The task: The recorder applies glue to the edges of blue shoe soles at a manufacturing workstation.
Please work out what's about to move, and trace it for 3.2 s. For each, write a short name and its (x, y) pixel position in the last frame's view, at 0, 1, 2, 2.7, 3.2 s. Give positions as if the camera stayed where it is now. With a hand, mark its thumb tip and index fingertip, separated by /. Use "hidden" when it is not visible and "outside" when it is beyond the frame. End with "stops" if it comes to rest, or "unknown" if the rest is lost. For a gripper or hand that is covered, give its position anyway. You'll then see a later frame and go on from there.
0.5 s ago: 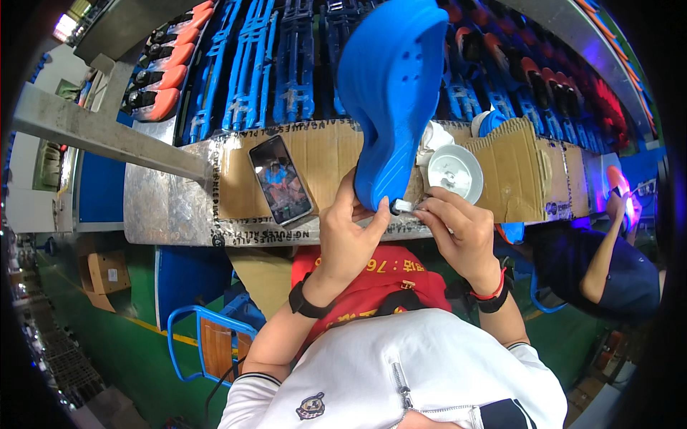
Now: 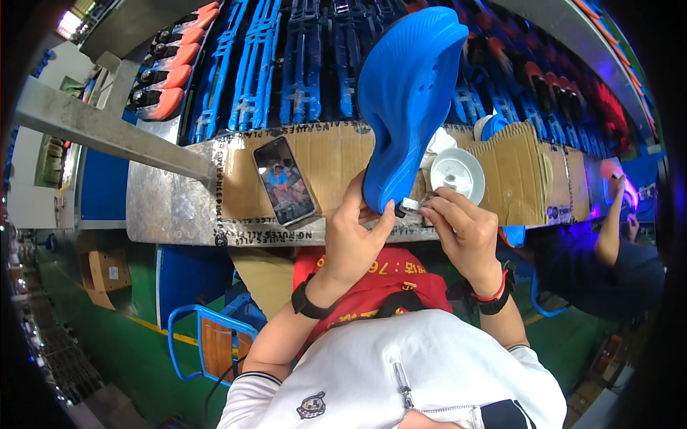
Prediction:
blue shoe sole: (408, 107) (450, 19) hidden hidden hidden
small glue brush: (414, 205) (475, 193) (464, 196) (431, 207) (424, 209)
left hand: (390, 204)/(373, 167) (466, 157)/(413, 78) (439, 71)/(429, 39) (340, 237)/(337, 228) (346, 247)/(344, 239)
right hand: (426, 212)/(433, 203) (488, 197)/(493, 194) (475, 204)/(482, 200) (444, 212)/(449, 207) (436, 216)/(441, 210)

